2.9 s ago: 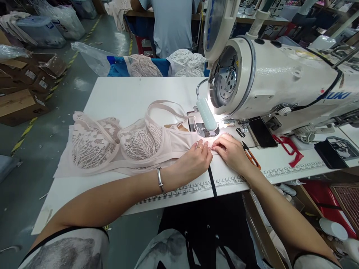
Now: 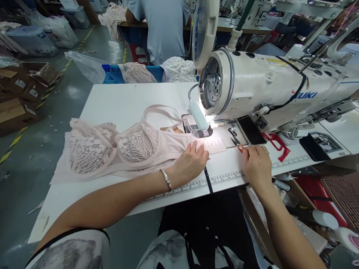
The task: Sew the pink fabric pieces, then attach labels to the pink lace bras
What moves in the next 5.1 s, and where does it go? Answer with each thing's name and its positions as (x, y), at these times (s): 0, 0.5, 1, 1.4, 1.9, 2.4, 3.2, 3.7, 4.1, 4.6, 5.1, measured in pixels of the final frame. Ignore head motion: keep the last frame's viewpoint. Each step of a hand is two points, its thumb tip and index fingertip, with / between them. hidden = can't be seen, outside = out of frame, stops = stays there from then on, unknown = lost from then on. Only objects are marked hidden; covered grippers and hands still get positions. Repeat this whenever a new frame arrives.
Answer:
pink lace bra: (128, 146) (127, 145) (127, 145) (128, 146) (127, 146) (127, 147) (127, 146) (128, 146) (128, 146) (134, 150) (133, 148)
orange thread snips: (238, 145) (212, 144) (213, 143) (226, 152) (218, 159) (232, 155) (251, 158) stops
left hand: (204, 157)/(202, 154) (202, 156)/(202, 155) (200, 156)/(201, 156) (204, 145)/(201, 155) (202, 146)/(201, 157) (207, 168)/(203, 175) (214, 161)/(204, 171) (210, 121)/(194, 130) (198, 152)/(196, 153) (196, 153)/(196, 158) (197, 151)/(199, 156)
right hand: (243, 148)/(240, 152) (213, 143)/(217, 147) (213, 144)/(217, 148) (221, 151)/(226, 157) (218, 160)/(222, 166) (231, 157)/(233, 160) (220, 163)/(217, 169) (223, 153)/(219, 157) (211, 151)/(208, 148) (210, 145)/(206, 143) (212, 143)/(204, 140)

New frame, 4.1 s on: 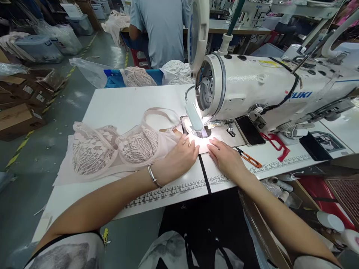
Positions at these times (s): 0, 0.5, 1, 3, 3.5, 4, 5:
pink lace bra: (128, 148) (133, 152) (133, 150) (139, 162) (138, 161) (138, 161) (130, 155)
right hand: (210, 151)/(206, 149) (208, 145)/(204, 144) (211, 143)/(202, 141) (214, 139)/(201, 136) (213, 138)/(201, 135) (211, 138)/(200, 133) (207, 141)/(201, 140)

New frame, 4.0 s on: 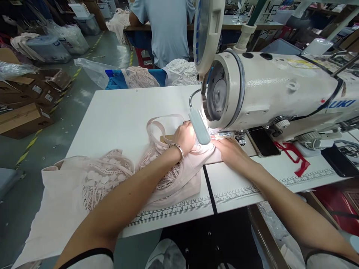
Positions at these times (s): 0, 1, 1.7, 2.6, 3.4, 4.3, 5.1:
pink lace bra: (136, 172) (127, 166) (128, 165) (126, 165) (126, 164) (125, 165) (131, 159)
left hand: (190, 132)/(195, 133) (197, 150)/(199, 152) (202, 151)/(205, 153) (192, 154)/(202, 152) (198, 147)/(203, 144) (197, 143)/(201, 138) (202, 145)/(203, 137)
right hand: (218, 147)/(205, 140) (214, 152)/(206, 149) (219, 149)/(211, 151) (220, 153)/(205, 153) (222, 151)/(205, 148) (221, 148)/(208, 146) (220, 147)/(208, 143)

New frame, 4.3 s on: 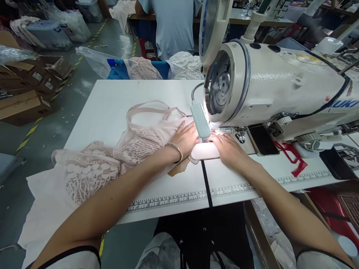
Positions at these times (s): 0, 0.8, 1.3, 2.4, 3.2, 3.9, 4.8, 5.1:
pink lace bra: (125, 155) (131, 149) (129, 151) (128, 149) (125, 147) (86, 178) (96, 176) (100, 175)
orange thread snips: hidden hidden hidden hidden hidden (225, 167) (211, 166) (219, 171)
left hand: (197, 138)/(201, 134) (202, 140)/(203, 133) (202, 140)/(203, 133) (202, 140)/(205, 130) (194, 121)/(190, 123) (168, 127)/(157, 135) (192, 153)/(182, 148) (193, 154)/(189, 157)
right hand: (220, 144)/(207, 142) (219, 143)/(208, 139) (222, 145)/(207, 140) (218, 144)/(206, 137) (217, 143)/(210, 133) (226, 159)/(222, 161) (202, 161)/(209, 159) (205, 159)/(215, 170)

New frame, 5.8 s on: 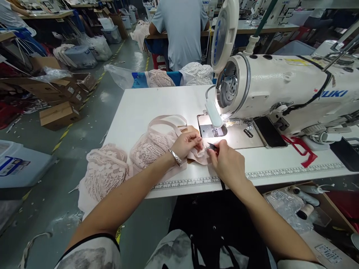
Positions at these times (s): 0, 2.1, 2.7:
pink lace bra: (174, 170) (173, 162) (179, 156)
orange thread snips: (214, 148) (266, 158) (266, 158)
left hand: (206, 136)/(200, 145) (166, 112)/(143, 96) (172, 143)/(179, 138)
right hand: (210, 149)/(215, 148) (187, 165)/(182, 155) (191, 143)/(184, 143)

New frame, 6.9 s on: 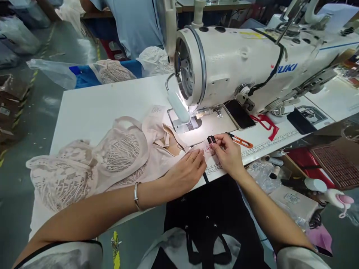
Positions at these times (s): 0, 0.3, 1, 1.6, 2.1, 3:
small black tag: (211, 140) (210, 140) (209, 142) (231, 138) (213, 158) (222, 136)
small pink sticker label: (209, 148) (206, 150) hidden hidden (186, 182) (186, 181)
right hand: (211, 143)/(213, 141) (211, 146)/(208, 147) (209, 147)/(211, 153) (223, 147)/(221, 147) (208, 165)/(204, 163) (218, 146)/(220, 149)

